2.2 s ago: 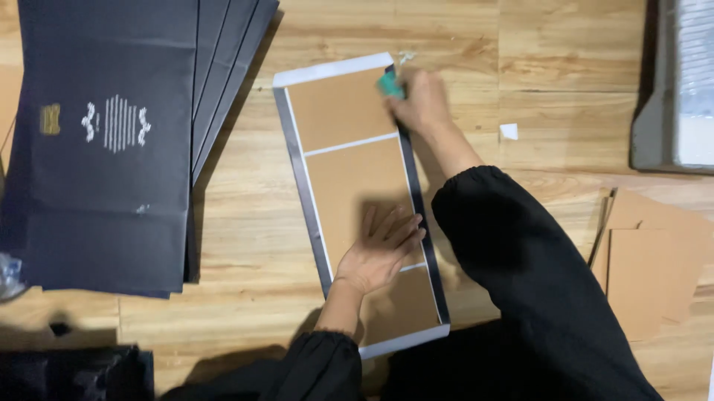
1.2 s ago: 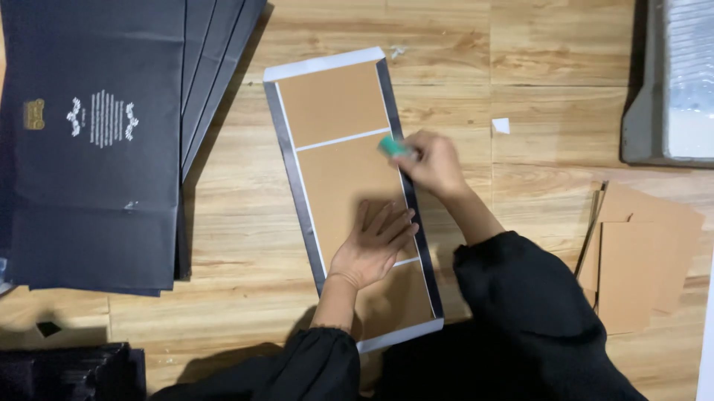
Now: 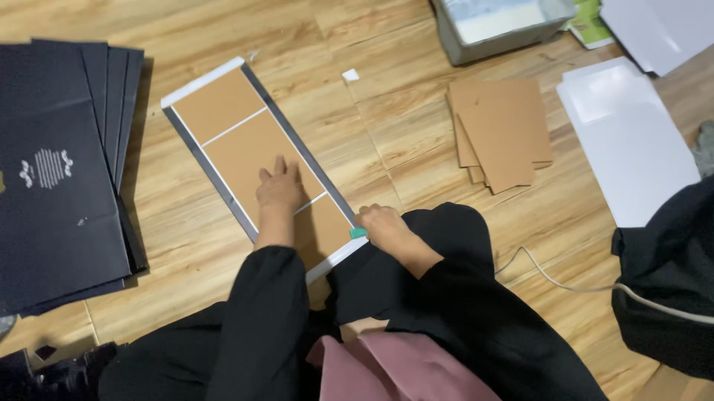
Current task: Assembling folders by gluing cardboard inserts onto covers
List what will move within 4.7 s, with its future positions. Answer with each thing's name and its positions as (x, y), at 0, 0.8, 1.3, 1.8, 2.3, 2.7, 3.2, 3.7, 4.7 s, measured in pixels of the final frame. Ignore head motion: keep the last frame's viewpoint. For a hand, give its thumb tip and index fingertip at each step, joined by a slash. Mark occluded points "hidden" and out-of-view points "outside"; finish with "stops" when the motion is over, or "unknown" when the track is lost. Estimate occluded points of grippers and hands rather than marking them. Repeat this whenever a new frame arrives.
navy folder cover with cardboard lining: (266, 167) (273, 156) (254, 189) (240, 199) (241, 185) (235, 195) (229, 204) (227, 199) (231, 196)
teal creasing tool: (358, 233) (427, 188) (427, 188) (427, 188) (427, 188) (415, 173) (318, 125) (350, 182) (361, 212)
left hand: (296, 183)/(296, 163) (232, 206)/(221, 198) (168, 179)/(174, 160) (300, 178)/(324, 144) (329, 164)/(348, 151) (326, 188)/(345, 156) (343, 194)/(342, 156) (342, 198)/(336, 148) (347, 200)/(345, 142)
right hand: (369, 234)/(362, 221) (341, 208)/(341, 211) (372, 178)/(400, 172) (351, 200)/(370, 176) (351, 198)/(364, 175) (405, 181)/(418, 164) (328, 130)/(322, 125) (362, 188)/(353, 182) (370, 214)/(365, 208)

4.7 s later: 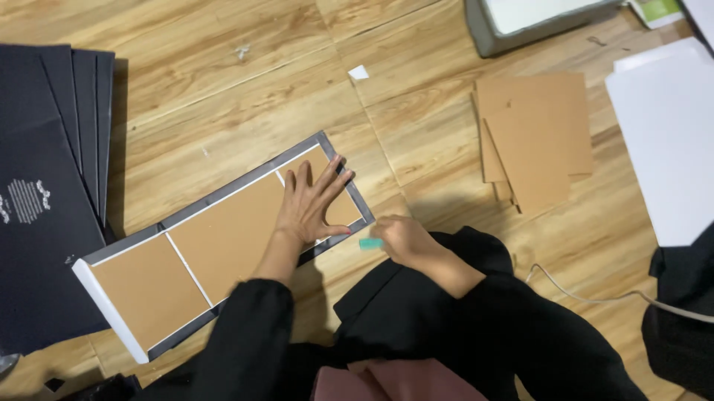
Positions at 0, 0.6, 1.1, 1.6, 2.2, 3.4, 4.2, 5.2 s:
navy folder cover with cardboard lining: (226, 242) (240, 218) (240, 220) (259, 229) (253, 231) (254, 230) (257, 231) (29, 225)
teal creasing tool: (371, 243) hidden hidden (441, 198) (398, 157) (374, 201) (380, 218) (432, 176)
left hand: (355, 234)/(351, 170) (285, 159)/(317, 161) (96, 223)/(57, 224) (321, 215)/(352, 148) (319, 225)/(353, 168) (319, 229)/(344, 172) (321, 220)/(303, 162) unknown
right hand: (381, 243)/(376, 236) (433, 167)/(404, 165) (395, 180)/(378, 174) (353, 186)/(360, 167) (391, 170)/(399, 157) (385, 211)/(386, 196) (395, 225)/(382, 209) (438, 173)/(452, 163)

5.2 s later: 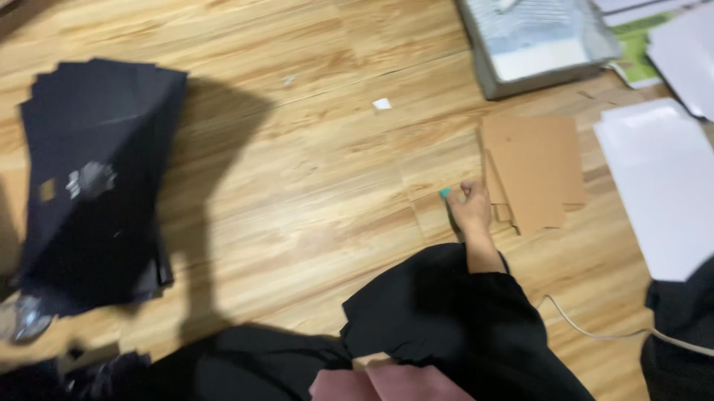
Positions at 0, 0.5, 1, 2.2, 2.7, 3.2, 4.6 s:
navy folder cover with cardboard lining: (98, 184) (98, 184) (98, 184) (110, 198) (65, 209) (49, 67) (115, 198)
teal creasing tool: (446, 194) (456, 207) stops
right hand: (451, 193)/(464, 187) (546, 173)/(514, 157) (540, 173)/(506, 158) (457, 183)/(472, 173) (456, 187)/(467, 176) (458, 186)/(471, 176) (459, 193)/(474, 184)

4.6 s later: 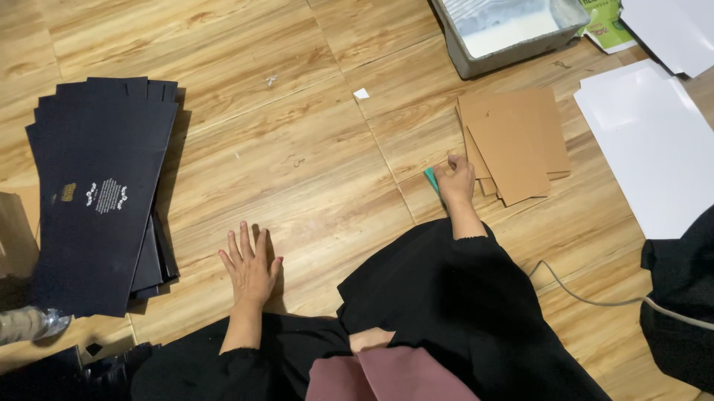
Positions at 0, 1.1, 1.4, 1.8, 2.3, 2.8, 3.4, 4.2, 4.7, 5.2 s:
white glued cover sheet: hidden hidden hidden hidden hidden hidden (455, 25) (389, 40) (330, 87) (338, 104)
narrow cardboard insert: (509, 159) (580, 138) (636, 163) (526, 158) (525, 182) (554, 237) (561, 229) stops
bunch of narrow cardboard inserts: hidden (530, 160) (530, 160) (530, 160) (517, 184) (550, 235) (559, 223) stops
left hand: (280, 260)/(264, 232) (278, 267)/(265, 241) (284, 264)/(269, 236) (277, 268)/(261, 239) (279, 264)/(262, 237) (283, 262)/(267, 235) (256, 241)/(247, 228) (357, 111)/(352, 94) (283, 192)/(296, 180) (309, 184)/(301, 180)
right hand: (435, 168)/(449, 158) (596, 191)/(607, 157) (632, 220)/(661, 198) (510, 169)/(539, 159) (516, 195)/(555, 183) (546, 193)/(576, 185) (507, 164)/(478, 158) (443, 71)/(452, 70) (337, 187)/(347, 183) (350, 230)/(349, 220)

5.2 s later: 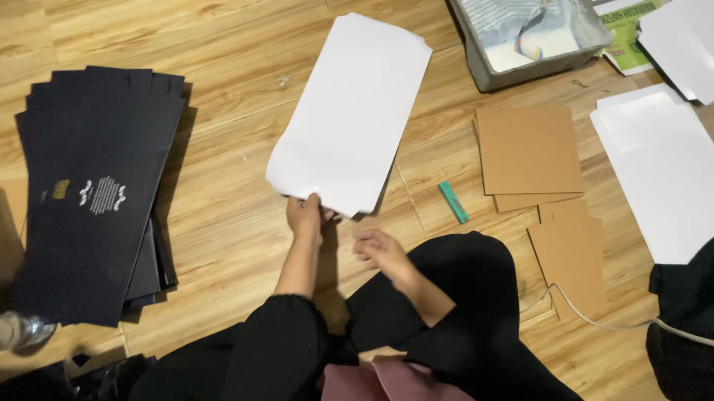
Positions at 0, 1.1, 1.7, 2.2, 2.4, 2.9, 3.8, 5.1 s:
white glued cover sheet: (355, 117) (320, 201) (307, 205) stops
large square cardboard insert: (529, 150) (529, 149) (522, 153) (397, 157) (346, 159) (311, 199) stops
left hand: (317, 196)/(308, 190) (223, 252)/(204, 233) (203, 257)/(177, 235) (275, 226)/(267, 211) (282, 215)/(280, 206) (271, 241)/(264, 228) stops
right hand: (359, 247)/(358, 235) (481, 183)/(514, 175) (493, 195)/(513, 186) unknown

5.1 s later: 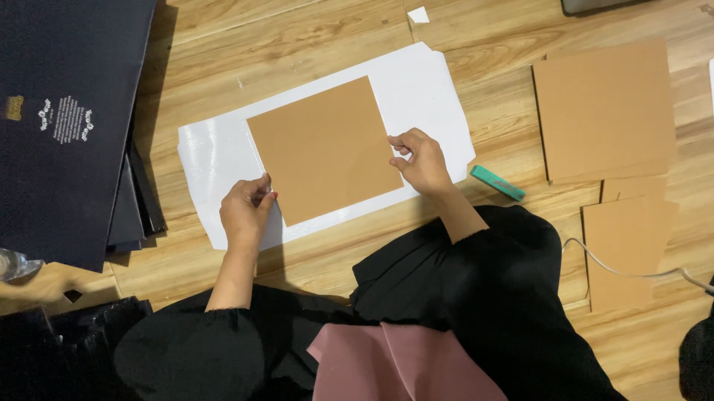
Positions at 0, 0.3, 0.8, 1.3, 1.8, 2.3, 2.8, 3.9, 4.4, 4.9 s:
large square cardboard insert: (325, 150) (325, 150) (325, 150) (324, 148) (324, 150) (319, 164) stops
narrow cardboard insert: (627, 252) (627, 252) (627, 252) (627, 252) (627, 252) (627, 252) (633, 248) (412, 132) (407, 132) (406, 130)
left hand: (274, 196)/(268, 180) (273, 196)/(268, 182) (273, 196)/(270, 183) (275, 194)/(272, 184) (273, 196)/(271, 182) (284, 203)/(272, 179) (335, 205)/(325, 180) (396, 172)/(374, 116) stops
right hand: (394, 161)/(391, 141) (393, 161)/(391, 141) (394, 161)/(391, 140) (396, 161)/(392, 141) (395, 161)/(392, 143) (501, 121)/(555, 97) (588, 262)/(620, 261) (440, 124)/(442, 109) (437, 124)/(438, 110) (435, 126)/(436, 111)

